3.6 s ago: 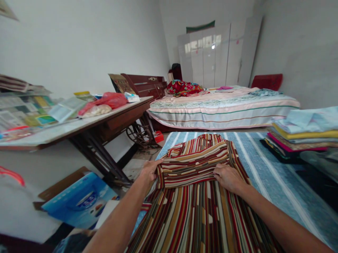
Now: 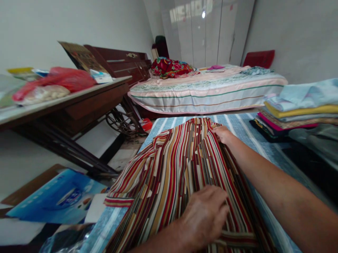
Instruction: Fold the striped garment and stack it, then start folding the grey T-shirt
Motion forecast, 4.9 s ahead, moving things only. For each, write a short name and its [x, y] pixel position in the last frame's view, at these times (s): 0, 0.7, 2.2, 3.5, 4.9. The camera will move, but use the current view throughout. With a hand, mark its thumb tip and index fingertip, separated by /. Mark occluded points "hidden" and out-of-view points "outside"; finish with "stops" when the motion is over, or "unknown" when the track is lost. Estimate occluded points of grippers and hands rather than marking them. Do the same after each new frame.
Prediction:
striped long-sleeved garment: [182, 183] [183, 173] [185, 177] [187, 196] [187, 196]
left hand: [229, 213]/[228, 206] [228, 203]/[212, 174] [234, 209]/[220, 179] [230, 252]/[207, 205] outside/[207, 207]

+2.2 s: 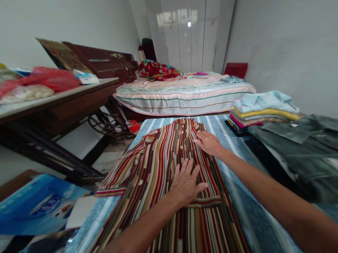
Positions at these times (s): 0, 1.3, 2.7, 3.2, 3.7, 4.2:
striped long-sleeved garment: [172, 169] [172, 181] stops
left hand: [207, 185]/[199, 167] [203, 216]/[189, 188] stops
right hand: [195, 141]/[197, 140] [205, 210]/[201, 189] stops

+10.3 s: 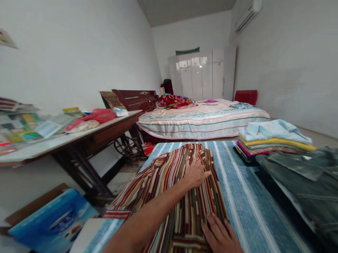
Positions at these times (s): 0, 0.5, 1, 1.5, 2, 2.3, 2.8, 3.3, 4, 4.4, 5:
striped long-sleeved garment: [177, 207] [177, 207] [175, 219] [174, 220] [168, 223] stops
left hand: [210, 172]/[205, 169] outside outside [130, 232]/[127, 236] [128, 233]/[132, 227] [134, 238]/[142, 230] [136, 243]/[145, 229] outside/[150, 228] outside/[146, 235] stops

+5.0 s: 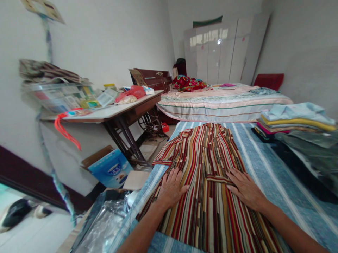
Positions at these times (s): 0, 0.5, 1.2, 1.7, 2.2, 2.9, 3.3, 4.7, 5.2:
striped long-sleeved garment: [201, 163] [201, 163] [192, 159] [192, 156] [199, 159] [221, 165] [222, 166] [215, 161] [222, 164]
left hand: [186, 186]/[182, 173] [179, 181]/[178, 172] [153, 198]/[152, 201] unknown
right hand: [228, 187]/[226, 174] [229, 189]/[227, 176] [162, 164]/[160, 158] [154, 154]/[154, 154] [186, 94]/[183, 96] [249, 93]/[244, 102] [268, 91]/[258, 101] [231, 64]/[222, 68] [266, 95]/[258, 103]

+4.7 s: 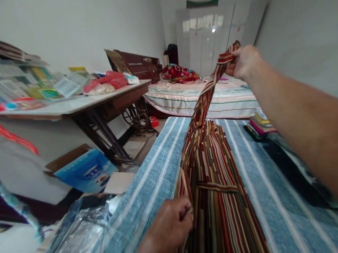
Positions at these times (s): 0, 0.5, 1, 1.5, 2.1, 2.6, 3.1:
striped long-sleeved garment: [209, 170] [214, 169] [214, 168] [213, 172] [215, 173] [214, 176] [214, 176]
left hand: [187, 214]/[186, 223] [215, 233]/[217, 239] [214, 226]/[214, 224] [181, 237]/[181, 223] outside/[179, 242] outside/[178, 251] outside/[176, 250]
right hand: [231, 52]/[220, 56] [265, 93]/[255, 102] [270, 114]/[275, 116] [215, 158]/[221, 162] [204, 146]/[203, 150] [200, 158]/[205, 160] [201, 169]/[208, 166]

